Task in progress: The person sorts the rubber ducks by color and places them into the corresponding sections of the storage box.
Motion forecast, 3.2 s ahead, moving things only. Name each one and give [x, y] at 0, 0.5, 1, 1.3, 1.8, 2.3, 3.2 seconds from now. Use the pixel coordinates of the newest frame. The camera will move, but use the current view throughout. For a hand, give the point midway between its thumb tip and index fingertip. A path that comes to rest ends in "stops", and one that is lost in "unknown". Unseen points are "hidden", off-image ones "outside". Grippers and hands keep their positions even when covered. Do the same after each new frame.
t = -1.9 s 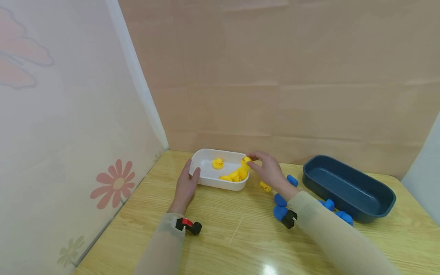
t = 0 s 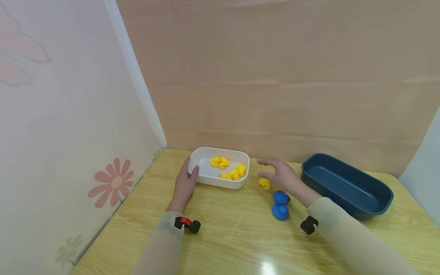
yellow rubber duck: [265, 183] [265, 183] [265, 183] [265, 182] [265, 182] [265, 182] [257, 168]
right hand: [262, 169] [266, 178] [269, 182] [269, 183] [267, 183] [267, 184] [260, 169]

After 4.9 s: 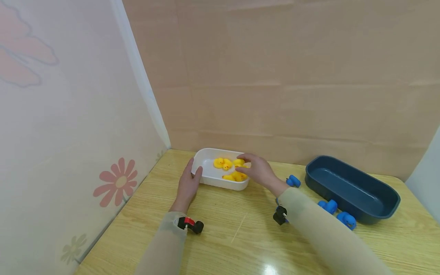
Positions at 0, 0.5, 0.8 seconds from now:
yellow rubber duck: [239, 163] [230, 168] [230, 168]

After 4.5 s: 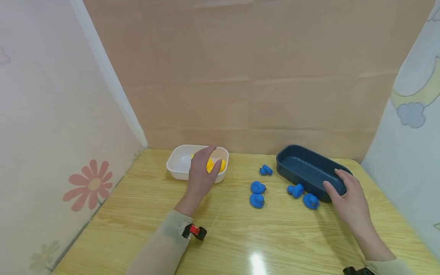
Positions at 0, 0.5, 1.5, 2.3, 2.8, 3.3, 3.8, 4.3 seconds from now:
dark blue plastic tub: [314, 172] [314, 172] [311, 170] [297, 166] [291, 165] [288, 166] stops
blue rubber duck: [266, 170] [266, 170] [266, 170] [258, 172] [252, 175] [247, 176] stops
left hand: [222, 155] [239, 161] [258, 176] [250, 174] [250, 172] [252, 175] stops
right hand: [339, 177] [350, 180] [346, 177] [332, 170] [326, 166] [321, 167] unknown

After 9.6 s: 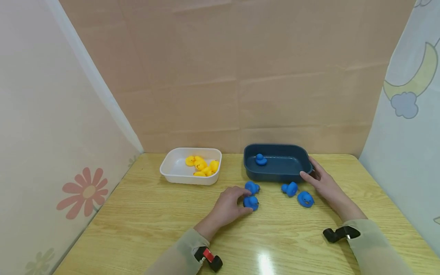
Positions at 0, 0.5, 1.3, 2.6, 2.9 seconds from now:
blue rubber duck: [251, 203] [251, 204] [249, 186] [253, 165] [253, 165]
left hand: [256, 205] [256, 205] [255, 186] [258, 167] [259, 165]

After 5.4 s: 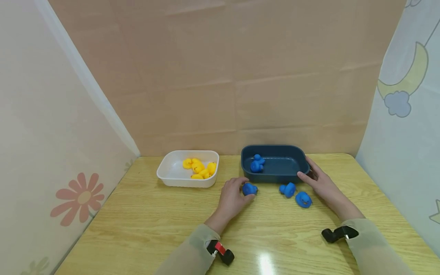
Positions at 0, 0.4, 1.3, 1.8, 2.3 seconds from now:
blue rubber duck: [250, 189] [249, 189] [251, 188] [252, 178] [257, 167]
left hand: [255, 190] [255, 191] [257, 190] [257, 179] [264, 168]

